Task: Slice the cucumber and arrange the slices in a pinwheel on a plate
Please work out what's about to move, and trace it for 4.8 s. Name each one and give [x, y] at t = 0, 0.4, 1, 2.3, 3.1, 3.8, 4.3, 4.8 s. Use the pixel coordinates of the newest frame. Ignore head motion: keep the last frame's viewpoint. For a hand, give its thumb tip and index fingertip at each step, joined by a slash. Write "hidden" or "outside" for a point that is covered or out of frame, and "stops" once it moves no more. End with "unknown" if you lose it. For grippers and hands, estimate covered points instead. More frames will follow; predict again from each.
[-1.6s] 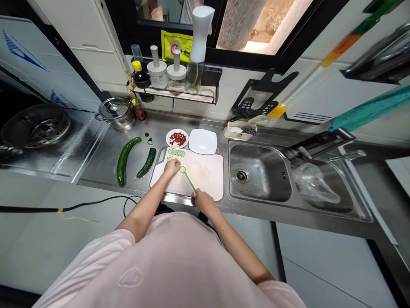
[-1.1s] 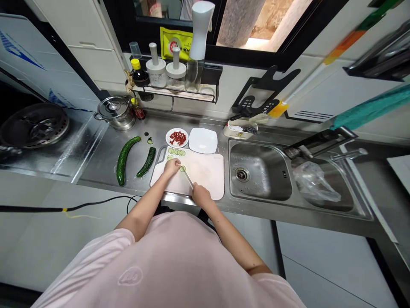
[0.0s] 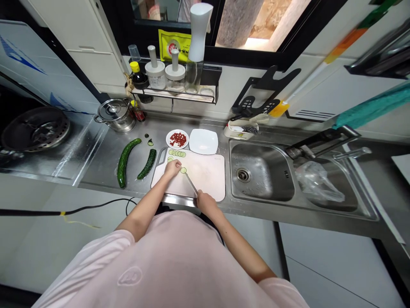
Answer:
kitchen knife: [192, 185] [190, 181] [190, 180] [191, 182] [191, 181] [198, 182] [205, 175] [205, 174]
right hand: [199, 198]/[199, 197] [197, 193]/[196, 192] [198, 193]/[196, 192] [198, 194]/[197, 193] [199, 193]/[197, 192] [204, 195]/[204, 195] [208, 187]/[209, 186] [208, 186]/[208, 186]

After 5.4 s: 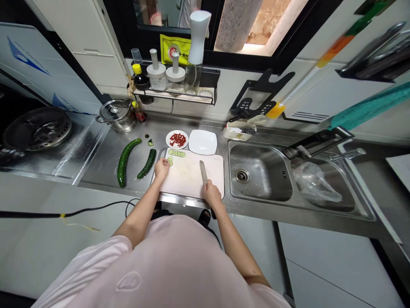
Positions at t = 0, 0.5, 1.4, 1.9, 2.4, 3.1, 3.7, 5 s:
kitchen knife: [204, 174] [204, 174] [204, 173] [204, 173] [203, 173] [195, 179] [192, 181] [191, 180]
round cucumber slice: [183, 155] [183, 155] [183, 155] [184, 154] [185, 162] [185, 171] stops
left hand: [168, 163]/[167, 161] [168, 163]/[168, 162] [178, 158]/[179, 155] [182, 156]/[183, 152] [184, 163]/[183, 160] [182, 168]/[183, 167] stops
right hand: [206, 185]/[206, 185] [206, 185]/[207, 185] [206, 185]/[206, 185] [207, 185]/[207, 185] [207, 185]/[206, 185] [200, 190]/[200, 190] [198, 192]/[198, 192] [198, 193]/[196, 191]

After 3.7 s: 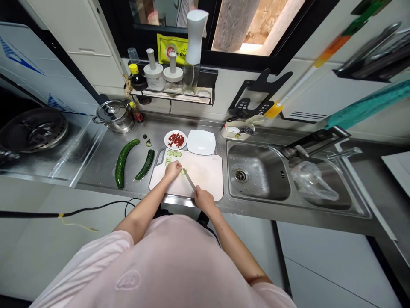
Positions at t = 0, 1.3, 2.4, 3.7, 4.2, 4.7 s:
right hand: [197, 192]/[197, 192] [196, 193]/[195, 192] [199, 199]/[198, 197] [196, 195]/[195, 193] [199, 200]/[198, 198] [195, 193]/[194, 191]

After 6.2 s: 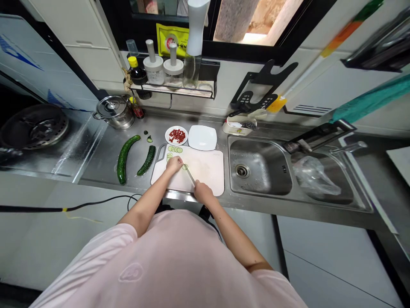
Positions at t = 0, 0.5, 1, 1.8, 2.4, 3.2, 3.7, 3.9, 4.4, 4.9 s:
kitchen knife: [190, 175] [193, 180] [193, 181] [206, 173] stops
round cucumber slice: [184, 167] [185, 166] [185, 167] [185, 166] [185, 167] [171, 162] stops
left hand: [183, 164]/[181, 163] [182, 164]/[182, 163] [182, 164]/[182, 163] [185, 167]/[185, 164] [184, 166]/[184, 165] [172, 163]/[169, 163] [166, 163]/[166, 163] [166, 162]/[165, 161] [172, 158]/[173, 155] [179, 152]/[180, 148]
right hand: [197, 189]/[196, 187] [200, 194]/[199, 192] [200, 196]/[199, 194] [208, 184]/[210, 184] stops

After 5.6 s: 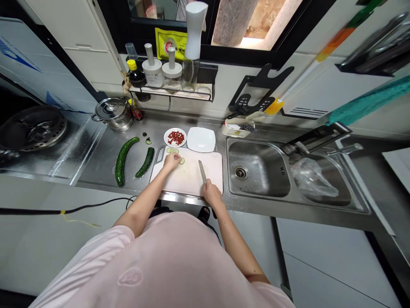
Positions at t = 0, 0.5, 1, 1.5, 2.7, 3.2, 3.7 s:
kitchen knife: [202, 173] [202, 173] [191, 179] [189, 179] [188, 178] [188, 177] [190, 182]
round cucumber slice: [182, 160] [183, 168] stops
right hand: [206, 185]/[206, 185] [206, 184]/[206, 185] [197, 190]/[197, 189] [196, 190]/[195, 189] [194, 191]/[193, 189] [194, 190]/[193, 189] [196, 195]/[196, 195]

